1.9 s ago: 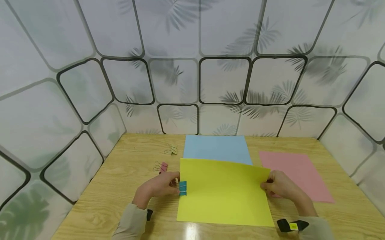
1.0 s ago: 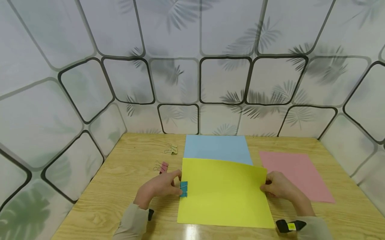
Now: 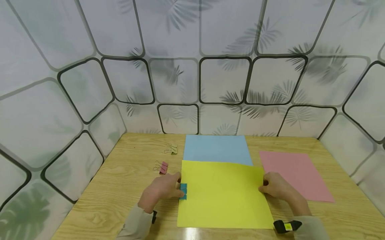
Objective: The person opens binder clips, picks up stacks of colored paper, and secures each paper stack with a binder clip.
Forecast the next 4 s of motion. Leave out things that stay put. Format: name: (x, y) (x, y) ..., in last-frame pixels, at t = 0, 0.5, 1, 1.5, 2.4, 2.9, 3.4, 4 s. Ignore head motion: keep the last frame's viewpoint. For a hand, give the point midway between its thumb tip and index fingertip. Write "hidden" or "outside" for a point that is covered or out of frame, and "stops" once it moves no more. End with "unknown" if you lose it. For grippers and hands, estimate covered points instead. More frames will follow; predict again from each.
yellow paper stack: (224, 195) (223, 197) (222, 199) stops
right hand: (262, 190) (261, 190) (263, 193) (264, 196) stops

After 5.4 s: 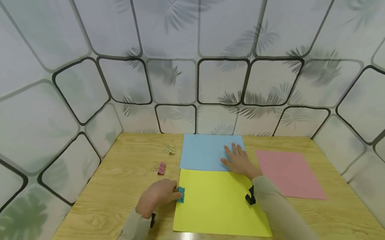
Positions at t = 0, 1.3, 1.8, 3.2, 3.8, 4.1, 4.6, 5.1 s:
pink binder clip: (161, 169) (161, 169) (161, 169) (161, 169) (161, 169) (161, 169) (163, 163) (164, 156)
left hand: (179, 194) (179, 194) (179, 194) (159, 159) (155, 164) (155, 163) (156, 161) (158, 158)

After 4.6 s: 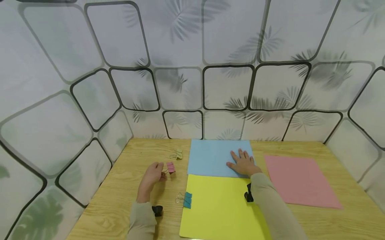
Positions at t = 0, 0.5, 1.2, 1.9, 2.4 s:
pink binder clip: (170, 167) (171, 161) (168, 155) (170, 158) (172, 160)
left hand: (163, 166) (165, 163) (166, 158) (166, 160) (168, 162)
right hand: (229, 157) (229, 157) (234, 156) (244, 156) (246, 157)

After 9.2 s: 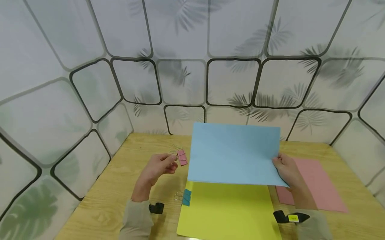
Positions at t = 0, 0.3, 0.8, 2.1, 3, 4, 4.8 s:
light blue paper stack: (236, 154) (236, 155) (234, 159) (232, 163) (233, 158) (233, 156) (232, 155)
left hand: (177, 159) (177, 159) (177, 160) (179, 160) (179, 150) stops

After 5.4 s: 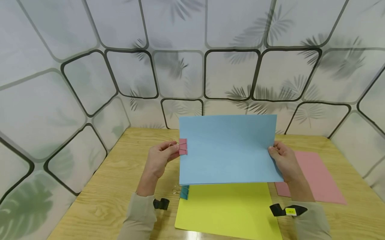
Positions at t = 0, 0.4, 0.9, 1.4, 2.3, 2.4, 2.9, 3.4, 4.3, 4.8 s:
light blue paper stack: (230, 149) (226, 148) (228, 148) (229, 150) (231, 149) (231, 148) (231, 146) (231, 140) (228, 142) (228, 143)
pink binder clip: (183, 147) (180, 147) (184, 147) (186, 149) (182, 144) (182, 141) (184, 138) (187, 137) (188, 141) (189, 141)
left hand: (177, 145) (175, 145) (178, 146) (179, 146) (175, 140) (174, 139) (176, 136) (178, 136) (182, 141) (183, 141)

